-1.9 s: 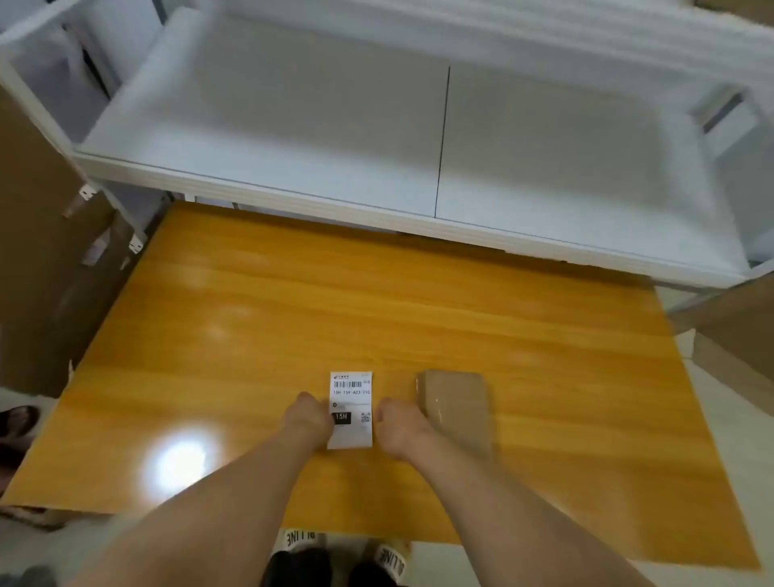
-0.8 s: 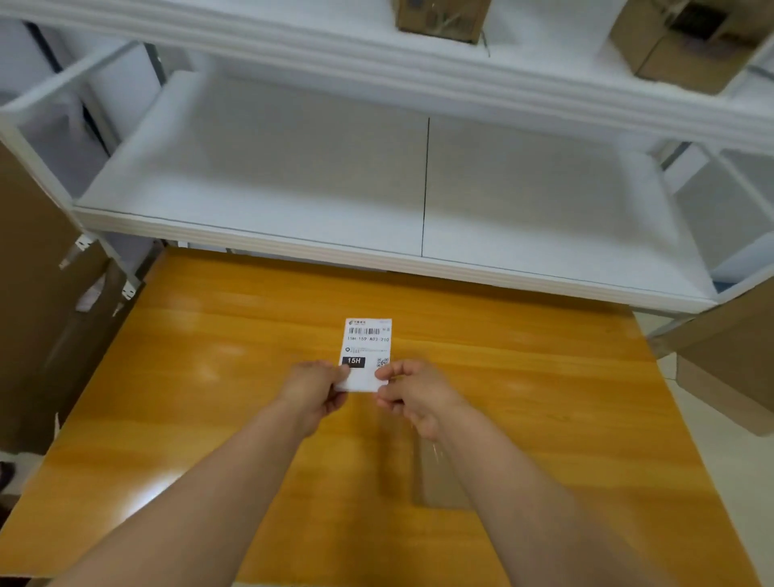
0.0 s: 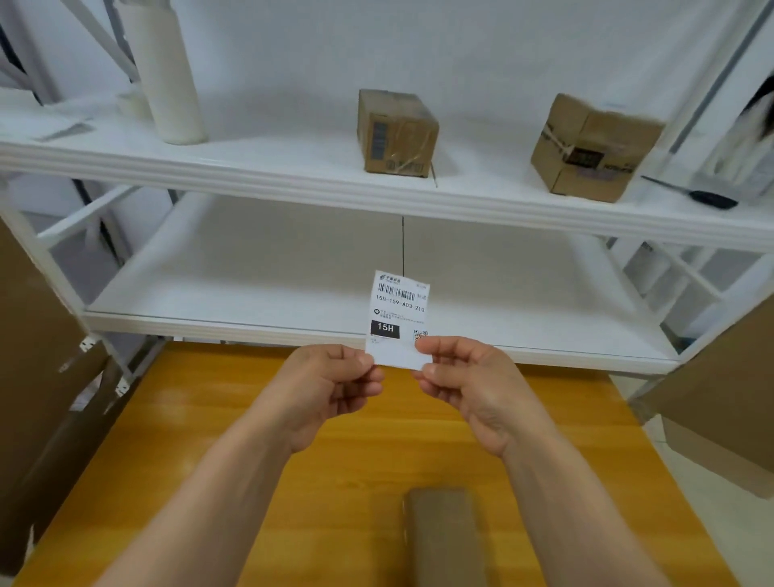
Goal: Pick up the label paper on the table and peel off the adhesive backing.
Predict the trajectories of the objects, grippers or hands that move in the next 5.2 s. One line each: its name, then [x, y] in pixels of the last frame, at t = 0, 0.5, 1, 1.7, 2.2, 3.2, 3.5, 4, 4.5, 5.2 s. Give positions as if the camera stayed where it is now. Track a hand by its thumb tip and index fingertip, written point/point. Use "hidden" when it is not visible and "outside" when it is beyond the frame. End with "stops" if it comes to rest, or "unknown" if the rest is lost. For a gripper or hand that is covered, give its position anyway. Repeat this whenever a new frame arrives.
white printed shipping label: [398, 321] [379, 366] [372, 391] [382, 386] [377, 383] [392, 368] [386, 343] [387, 360] [384, 350] [390, 343]
blank white backing paper: hidden hidden hidden hidden hidden [382, 362] [371, 351] [372, 360] [360, 360] [355, 363]
left hand: [371, 361]/[377, 368] [369, 362]/[373, 377] [364, 371]/[376, 378] [379, 368]/[381, 376] [369, 367]/[374, 376] [389, 365]/[389, 366] [369, 356]/[376, 354] [385, 364]/[377, 361] [358, 358]/[367, 351] [358, 355]/[371, 341]
right hand: [422, 376]/[416, 349] [390, 358]/[370, 337] [388, 371]/[365, 352] [390, 372]/[367, 349] [384, 359]/[376, 356] [401, 343]/[389, 349] [385, 365]/[387, 350] [382, 358]/[379, 357] [381, 360]/[380, 348] [386, 357]/[385, 354]

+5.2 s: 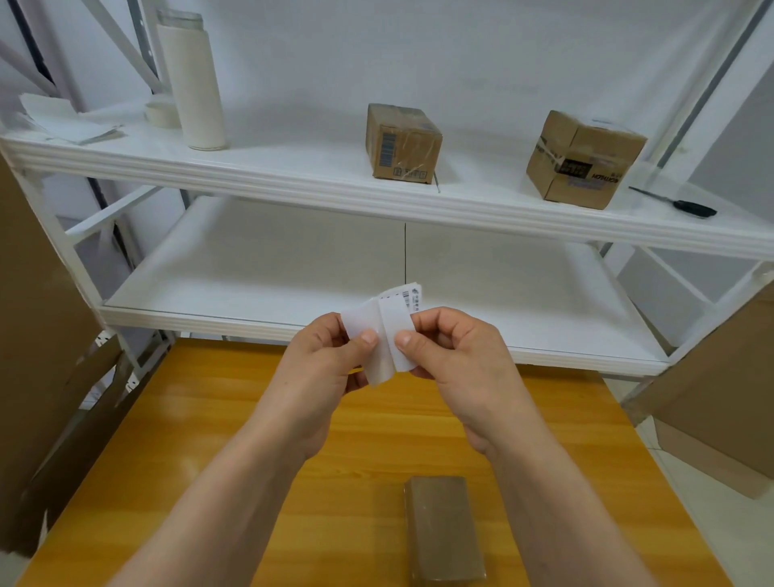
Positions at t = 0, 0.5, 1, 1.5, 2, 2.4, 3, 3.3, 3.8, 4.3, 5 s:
white printed shipping label: [399, 324] [398, 324] [396, 327] [397, 330] [397, 333] [406, 332] [410, 332] [411, 326] [406, 290] [408, 295] [423, 311]
blank white backing paper: [368, 341] [365, 338] [364, 341] [358, 352] [356, 350] [364, 358] [369, 352] [373, 346] [379, 337] [374, 319] [376, 344]
left hand: [371, 333]/[382, 322] [364, 331]/[346, 298] [375, 325]/[353, 306] [369, 343]/[373, 323] [362, 346]/[379, 326] [372, 348]/[368, 332] [374, 336]/[369, 308] [375, 330]/[370, 310] [390, 320]/[382, 310] [388, 317]/[385, 311] [385, 318]/[392, 320]
right hand: [397, 334]/[395, 331] [401, 324]/[399, 328] [400, 326]/[397, 329] [405, 328]/[402, 331] [404, 328]/[403, 334] [415, 325]/[414, 329] [416, 327]/[413, 327] [417, 320]/[413, 318] [414, 304]/[419, 302] [419, 311]/[429, 307] [426, 309]/[434, 311]

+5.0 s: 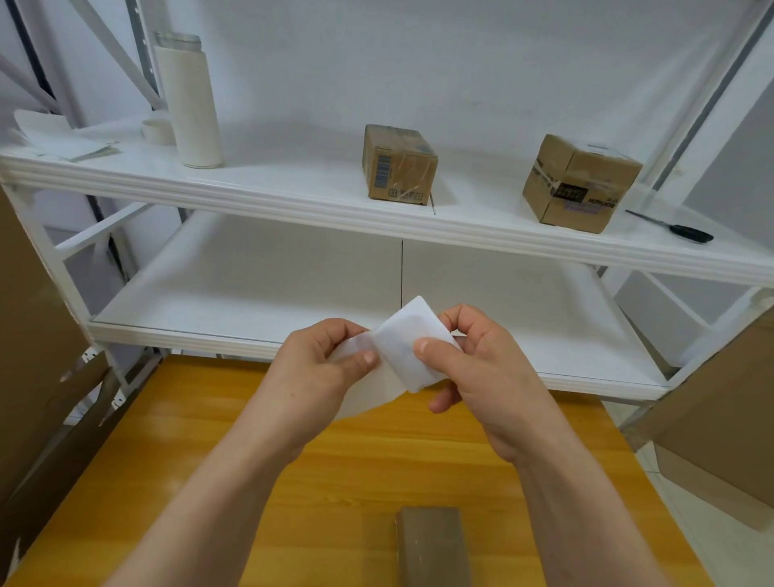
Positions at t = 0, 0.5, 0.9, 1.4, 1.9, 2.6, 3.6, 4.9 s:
blank white backing paper: [364, 376] [366, 389] [364, 392] [364, 392] [356, 365] [363, 392] [380, 417] [379, 407]
left hand: [374, 349]/[381, 351] [376, 352]/[380, 352] [370, 362]/[373, 338] [376, 370]/[373, 337] [370, 359]/[360, 352] [360, 374]/[405, 318] [373, 361]/[383, 358] [374, 375]/[387, 337]
right hand: [417, 341]/[424, 343] [422, 340]/[403, 337] [429, 345]/[409, 339] [426, 346]/[408, 343] [431, 346]/[412, 340] [427, 361]/[414, 334] [437, 353]/[416, 332] [430, 331]/[412, 327]

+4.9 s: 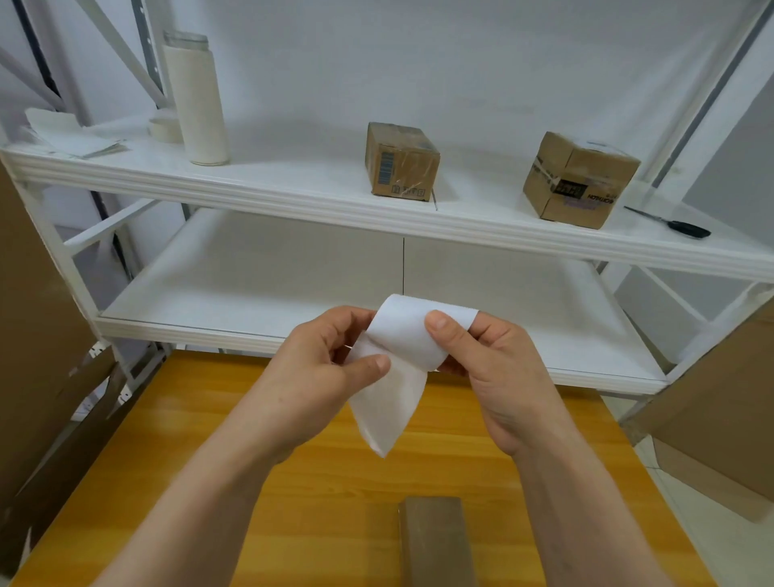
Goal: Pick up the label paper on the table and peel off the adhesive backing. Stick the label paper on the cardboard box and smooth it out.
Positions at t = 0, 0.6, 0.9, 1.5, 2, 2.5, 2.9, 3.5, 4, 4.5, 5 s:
white printed shipping label: [417, 329] [421, 330] [425, 330] [430, 334] [425, 331] [428, 329] [428, 331] [414, 340] [400, 353] [395, 363] [394, 359]
blank white backing paper: [386, 392] [388, 395] [393, 390] [373, 408] [373, 402] [364, 402] [364, 388] [329, 388] [294, 436] [282, 499] [287, 564]
left hand: [381, 362]/[393, 326] [388, 359]/[382, 301] [390, 365]/[379, 304] [398, 371]/[388, 313] [385, 370]/[387, 342] [382, 362]/[383, 350] [357, 326]/[370, 336] [326, 334]/[335, 350] [299, 391]/[292, 395] [286, 459]/[257, 467] [341, 350]/[345, 362]
right hand: [435, 319]/[417, 317] [426, 338]/[416, 320] [434, 337]/[420, 321] [444, 333]/[425, 320] [437, 328]/[422, 317] [440, 321]/[426, 311] [434, 321]/[427, 314] [422, 327]/[418, 321] [406, 340]/[403, 340] [399, 349]/[396, 346] [396, 355]/[396, 346]

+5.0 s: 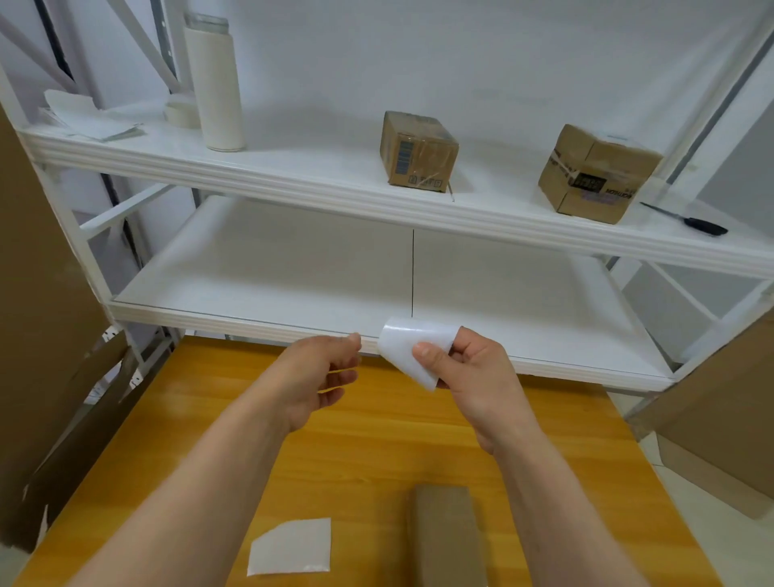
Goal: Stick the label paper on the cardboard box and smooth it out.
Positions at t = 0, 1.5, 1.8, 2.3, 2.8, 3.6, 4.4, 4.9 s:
white printed shipping label: [415, 347] [449, 359] [450, 386] [454, 461] [458, 523] [452, 538] stops
left hand: [360, 338]/[363, 350] [436, 380]/[431, 346] [445, 414]/[433, 358] [440, 489]/[436, 440] [437, 541]/[436, 504] [430, 544]/[429, 513] [428, 542]/[429, 512] [425, 537]/[429, 509]
right hand: [416, 344]/[417, 334] [482, 357]/[470, 361] [470, 411]/[464, 392] [477, 498]/[466, 460] [487, 562]/[471, 519] [486, 568]/[466, 530] [484, 565]/[466, 528] [481, 560]/[464, 525]

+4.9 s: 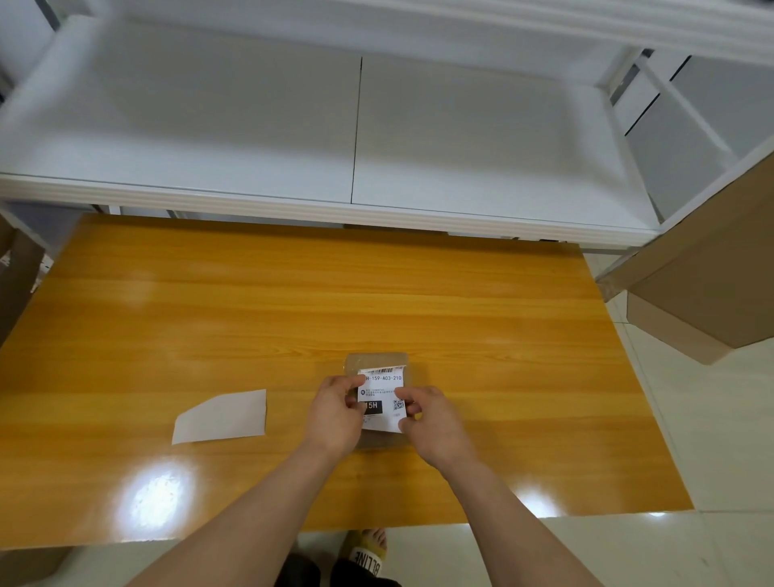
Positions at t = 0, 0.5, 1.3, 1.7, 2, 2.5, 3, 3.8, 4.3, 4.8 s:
left hand: [353, 401]/[360, 376] [353, 396]/[357, 374] [352, 404]/[360, 379] [354, 411]/[361, 380] [356, 411]/[359, 379] [352, 415]/[367, 390] [370, 427]/[371, 393] [363, 418]/[365, 375] [358, 413]/[364, 369] [363, 405]/[366, 357]
right hand: [411, 418]/[398, 388] [410, 416]/[397, 387] [408, 422]/[396, 389] [406, 424]/[396, 389] [406, 424]/[396, 388] [404, 423]/[389, 388] [398, 426]/[383, 397] [394, 416]/[383, 378] [390, 402]/[384, 364] [391, 394]/[385, 356]

